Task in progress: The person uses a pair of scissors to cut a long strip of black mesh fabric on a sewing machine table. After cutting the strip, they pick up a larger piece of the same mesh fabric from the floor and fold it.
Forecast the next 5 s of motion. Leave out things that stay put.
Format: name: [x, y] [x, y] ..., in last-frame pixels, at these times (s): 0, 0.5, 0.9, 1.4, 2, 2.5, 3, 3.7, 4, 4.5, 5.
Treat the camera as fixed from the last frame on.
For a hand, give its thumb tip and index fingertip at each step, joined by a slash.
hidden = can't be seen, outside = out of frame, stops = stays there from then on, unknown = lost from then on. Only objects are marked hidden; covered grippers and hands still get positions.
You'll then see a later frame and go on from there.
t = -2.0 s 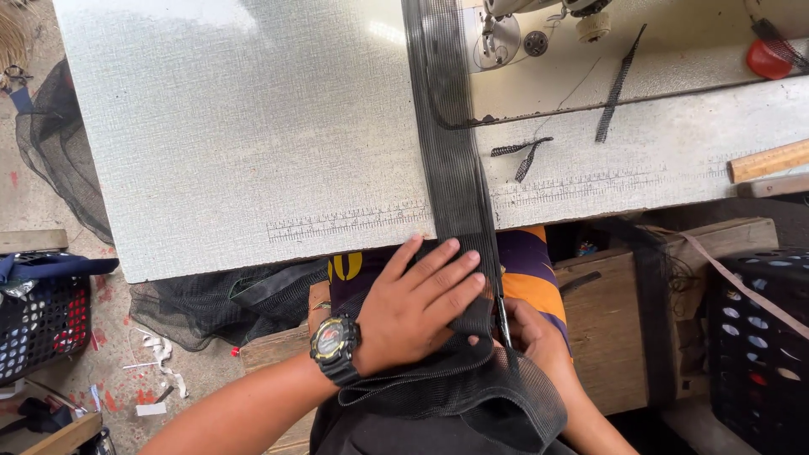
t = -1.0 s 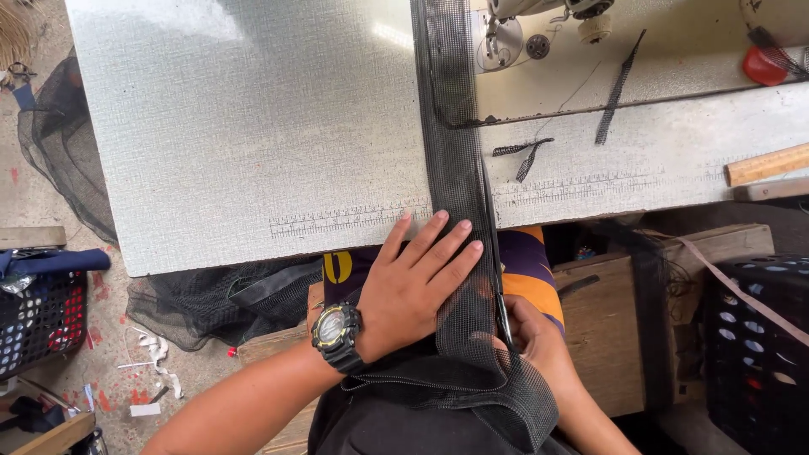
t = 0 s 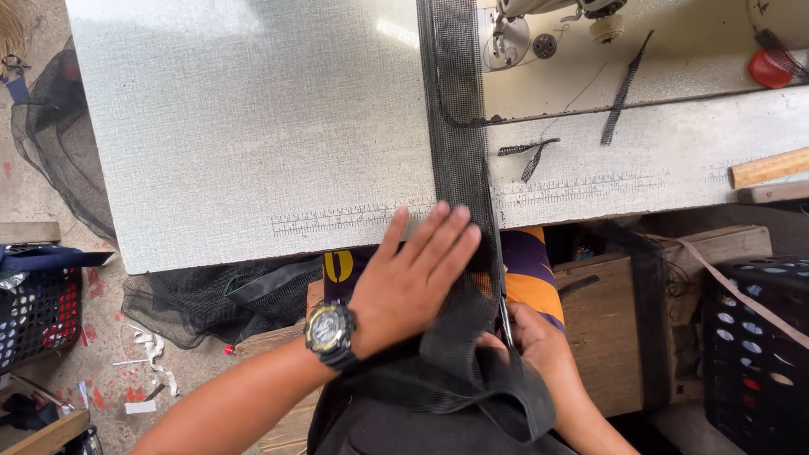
large black scissors: [502, 298] [500, 297] [514, 320] [501, 299] stops
long black mesh strip: [466, 240] [469, 239] [473, 235] [470, 252] [471, 258] [468, 257] [471, 267] [469, 281] [470, 288] [474, 294] [475, 306]
left hand: [458, 281]/[479, 237] [466, 285]/[479, 234] [451, 235]/[470, 201] [458, 296]/[480, 259] [448, 293]/[480, 258] [443, 296]/[480, 245] [458, 272]/[473, 235] [450, 326]/[479, 291] [447, 321]/[479, 281] [465, 284]/[478, 247] [452, 297]/[480, 261]
right hand: [477, 337]/[483, 315] [476, 337]/[482, 310] [494, 361]/[496, 340] [474, 338]/[481, 310] [484, 338]/[486, 317] [484, 341]/[483, 322] [491, 340]/[481, 306] [481, 335]/[480, 301] [480, 342]/[479, 308] [472, 332]/[479, 304] [472, 337]/[478, 306]

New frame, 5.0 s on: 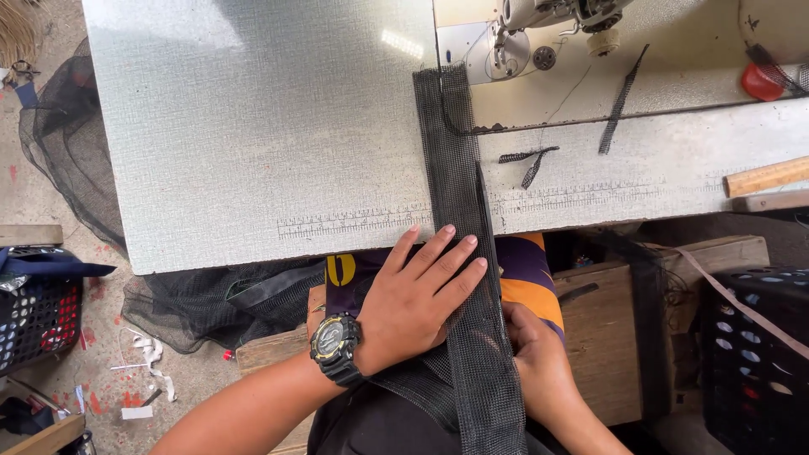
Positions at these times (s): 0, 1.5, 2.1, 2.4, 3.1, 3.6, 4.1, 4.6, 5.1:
large black scissors: [499, 303] [495, 303] [494, 303] [510, 291] [607, 273] [572, 292] [565, 290] [582, 283] [556, 264]
long black mesh strip: [477, 310] [467, 322] [464, 335] [445, 333] [438, 308] [443, 280] [432, 274] stops
left hand: [454, 300]/[482, 265] [467, 313]/[484, 272] [472, 352]/[483, 312] [441, 321]/[449, 303] [401, 292]/[408, 277] [396, 286]/[400, 283] [393, 286]/[400, 283] [390, 289]/[401, 281] [395, 284]/[400, 283]
right hand: [474, 341]/[480, 310] [471, 340]/[476, 310] [473, 334]/[478, 304] [491, 332]/[493, 312] [587, 324]/[593, 295] [580, 361]/[569, 319] [563, 352]/[563, 320] [598, 355]/[590, 322] [565, 331]/[560, 290]

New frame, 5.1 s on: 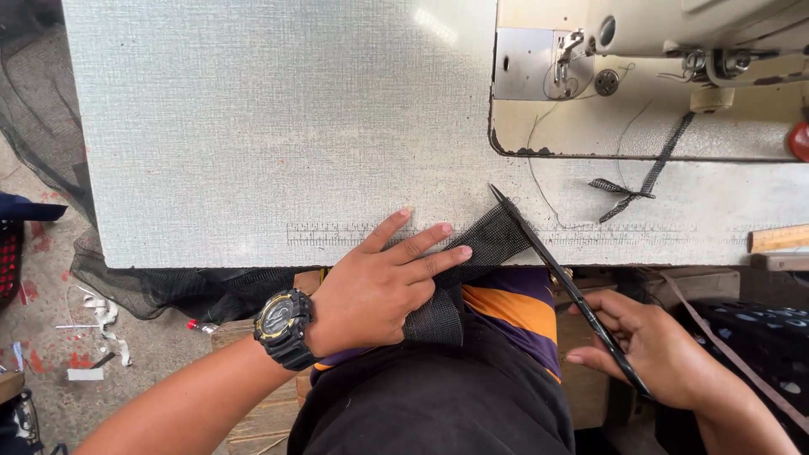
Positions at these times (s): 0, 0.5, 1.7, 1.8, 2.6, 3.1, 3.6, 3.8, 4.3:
large black scissors: [575, 296] [728, 229] [777, 149] stops
long black mesh strip: [445, 291] [445, 256] [420, 365] [422, 367] [387, 341] [407, 317] [419, 322] [420, 329] [404, 334]
left hand: [407, 299]/[413, 298] [401, 312]/[446, 286] [391, 443]/[408, 398] outside/[420, 410] [395, 411]/[389, 358] [403, 363]/[344, 306] [442, 416]/[441, 384] [398, 403]/[421, 376] [357, 352]/[395, 333]
right hand: [570, 360]/[569, 316] [674, 286]/[739, 207] [503, 318]/[499, 285] [509, 263]/[512, 226] [583, 89]/[613, 47] [558, 183]/[572, 159] [462, 332]/[456, 311] [465, 334]/[462, 322] [467, 334]/[466, 316]

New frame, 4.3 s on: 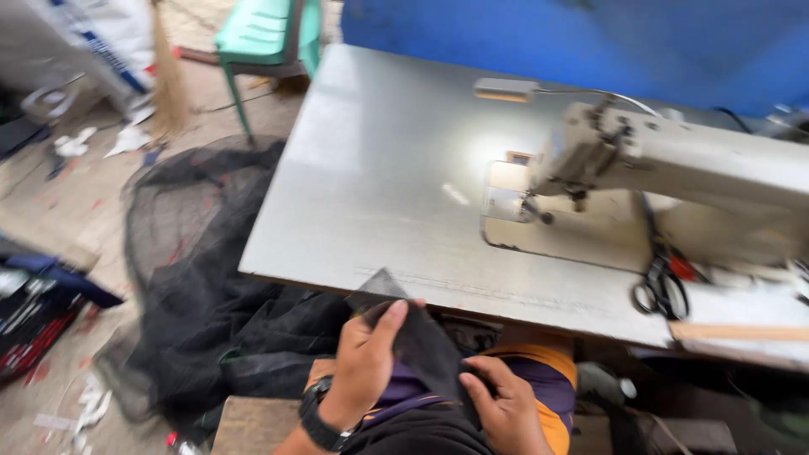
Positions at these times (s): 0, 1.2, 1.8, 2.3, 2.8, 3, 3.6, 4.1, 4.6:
long black mesh strip: [422, 341] [461, 365] [425, 306] [560, 424] [574, 427] [547, 354] [357, 258] [340, 275] [344, 270]
large black mesh sheet: [202, 291] [202, 291] [202, 291] [202, 291] [202, 291] [202, 291] [202, 291] [247, 268] [201, 264]
left hand: [401, 307]/[423, 305] [495, 348]/[499, 343] [397, 221]/[415, 228] [539, 379]/[546, 371] [537, 355]/[531, 344] [470, 380]/[477, 343] [348, 343]/[338, 340] [318, 365]/[305, 353] [236, 345]/[241, 347]
right hand: [466, 376]/[466, 364] [464, 395]/[457, 414] [462, 386]/[453, 400] [491, 369]/[499, 340] [508, 360]/[515, 357] [508, 342]/[513, 345] [338, 258]/[347, 265] [302, 255]/[317, 269] [317, 254]/[323, 260]

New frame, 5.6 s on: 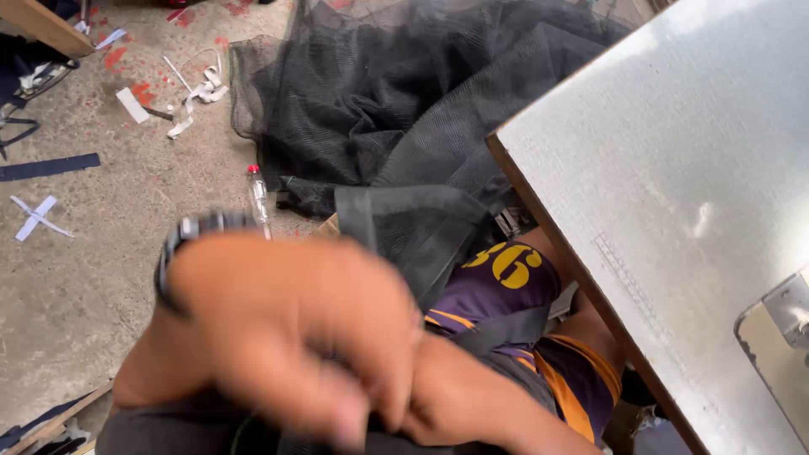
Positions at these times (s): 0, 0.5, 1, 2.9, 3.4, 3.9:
large black mesh sheet: [404, 145] [453, 156] [460, 145] [420, 130] [370, 210] [357, 173]
left hand: [398, 289]/[385, 294] [483, 220]/[476, 219] [446, 153]/[444, 158] unknown
right hand: [376, 395]/[365, 388] [367, 424]/[374, 418] [376, 424]/[390, 411] [444, 270]/[435, 263] [432, 247]/[423, 249] [382, 365]/[372, 356]

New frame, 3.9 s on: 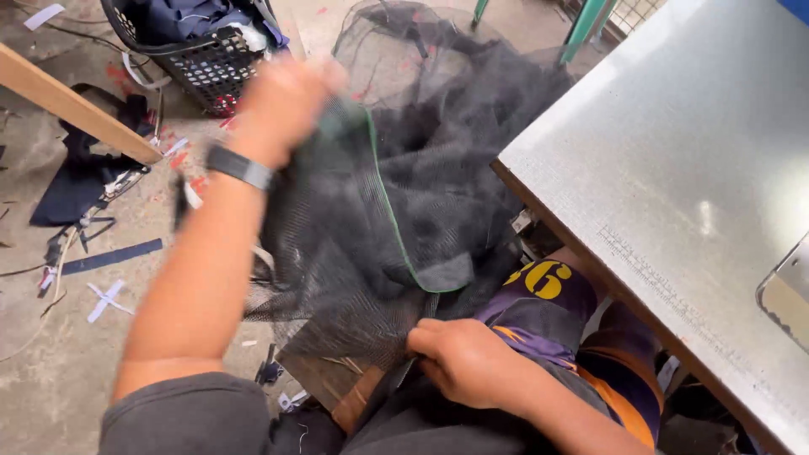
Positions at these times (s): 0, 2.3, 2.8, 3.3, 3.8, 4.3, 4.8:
large black mesh sheet: [398, 190] hidden hidden [435, 177] [411, 177] [378, 144] [376, 150]

